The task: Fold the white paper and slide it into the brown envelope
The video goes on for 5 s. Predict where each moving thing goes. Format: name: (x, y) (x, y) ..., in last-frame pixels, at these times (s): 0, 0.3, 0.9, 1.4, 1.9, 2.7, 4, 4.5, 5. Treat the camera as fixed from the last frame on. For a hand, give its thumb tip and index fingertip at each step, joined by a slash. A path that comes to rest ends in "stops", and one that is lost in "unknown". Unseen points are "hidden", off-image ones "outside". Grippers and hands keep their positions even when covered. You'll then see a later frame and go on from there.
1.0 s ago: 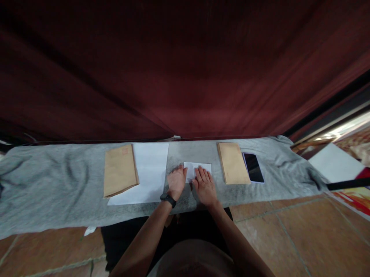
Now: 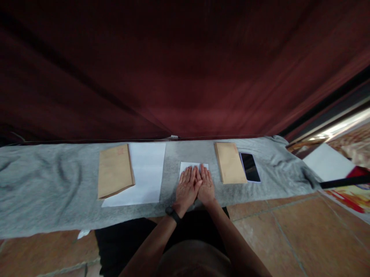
folded white paper: (194, 173) (194, 173) (194, 173) (194, 173) (194, 173) (194, 173) (195, 172) (203, 165) (195, 174)
left hand: (199, 181)/(196, 169) (194, 179)/(189, 167) (195, 180)/(189, 167) (198, 180)/(193, 168) (198, 176)/(196, 165) (188, 175)/(185, 164) (185, 174)/(185, 174) (186, 168)/(187, 168) (183, 176)/(177, 161)
right hand: (197, 180)/(197, 168) (200, 176)/(202, 165) (200, 183)/(200, 172) (205, 182)/(206, 171) (205, 182)/(206, 171) (196, 182)/(198, 171) (206, 177)/(206, 167) (207, 171)/(202, 165) (213, 177)/(213, 169)

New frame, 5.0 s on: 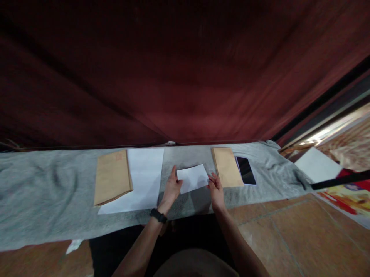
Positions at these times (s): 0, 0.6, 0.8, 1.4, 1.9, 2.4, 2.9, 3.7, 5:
left hand: (180, 181)/(175, 166) (179, 180)/(177, 166) (192, 183)/(190, 173) (187, 186)/(186, 174) (187, 186)/(183, 174) (185, 184)/(182, 173) (191, 195)/(184, 180) (187, 195)/(184, 180) (189, 186)/(185, 173)
right hand: (211, 181)/(210, 174) (193, 186)/(191, 176) (194, 187)/(191, 176) (189, 182)/(187, 173) (195, 181)/(199, 170) (199, 181)/(202, 170) (200, 182)/(202, 171) (199, 191)/(202, 177) (193, 185)/(192, 175)

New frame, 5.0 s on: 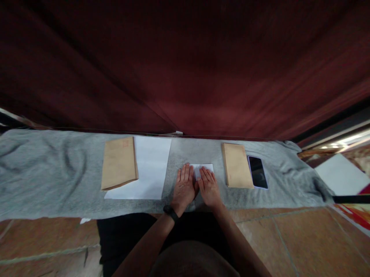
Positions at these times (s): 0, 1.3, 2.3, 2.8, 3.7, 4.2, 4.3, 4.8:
left hand: (195, 181)/(192, 167) (198, 185)/(196, 172) (194, 205)/(189, 186) (202, 194)/(200, 180) (198, 182)/(195, 168) (194, 182)/(195, 168) (195, 182)/(195, 169) (198, 182)/(194, 168)
right hand: (199, 181)/(199, 170) (205, 180)/(208, 168) (204, 183)/(210, 170) (207, 183)/(210, 170) (206, 179)/(209, 169) (198, 178)/(197, 169) (200, 178)/(200, 168) (206, 179)/(210, 168)

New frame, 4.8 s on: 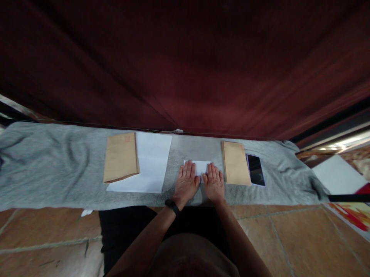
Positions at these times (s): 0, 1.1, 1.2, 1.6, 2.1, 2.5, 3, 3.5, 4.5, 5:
folded white paper: (198, 172) (198, 172) (198, 172) (198, 172) (198, 172) (198, 172) (197, 170) (193, 167) (195, 173) (194, 173)
left hand: (197, 177)/(194, 165) (196, 182)/(195, 169) (196, 183)/(195, 170) (201, 192)/(204, 178) (201, 193)/(203, 178) (200, 190)/(199, 175) (196, 183)/(199, 171) (191, 168)/(191, 168) (183, 181)/(181, 170) (200, 185)/(201, 173)
right hand: (205, 176)/(209, 165) (207, 178)/(211, 167) (207, 179)/(211, 167) (207, 179)/(211, 167) (211, 180)/(214, 171) (211, 174)/(211, 175) (209, 173)/(208, 178) (207, 175)/(206, 171) (201, 177)/(200, 166) (198, 182)/(198, 169)

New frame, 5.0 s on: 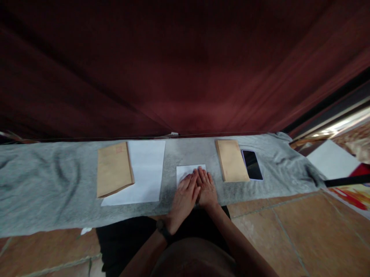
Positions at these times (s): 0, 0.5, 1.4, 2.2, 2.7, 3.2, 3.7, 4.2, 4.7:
left hand: (197, 188)/(197, 176) (193, 183)/(189, 170) (208, 185)/(211, 177) (196, 181)/(199, 169) (188, 180)/(184, 168) (183, 180)/(182, 168) (184, 179)/(181, 167) (205, 181)/(207, 171) (194, 182)/(191, 169)
right hand: (195, 185)/(194, 171) (200, 178)/(200, 167) (206, 195)/(198, 187) (202, 188)/(199, 178) (197, 178)/(199, 166) (187, 184)/(188, 172) (201, 196)/(201, 181) (205, 198)/(201, 187) (204, 197)/(202, 185)

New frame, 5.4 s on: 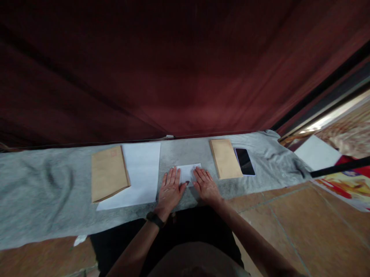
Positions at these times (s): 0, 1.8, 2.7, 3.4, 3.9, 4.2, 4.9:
folded white paper: (187, 176) (187, 176) (187, 176) (187, 176) (198, 165) (195, 170) (190, 176)
left hand: (185, 184)/(180, 170) (177, 181)/(174, 172) (177, 190)/(175, 179) (177, 179)/(175, 175) (181, 174)/(181, 171) (185, 181)/(183, 171) (176, 181)/(174, 169)
right hand: (195, 183)/(194, 172) (200, 193)/(202, 179) (196, 194)/(196, 180) (194, 195)/(194, 181) (200, 174)/(195, 172) (199, 177)/(197, 177) (191, 183)/(192, 170)

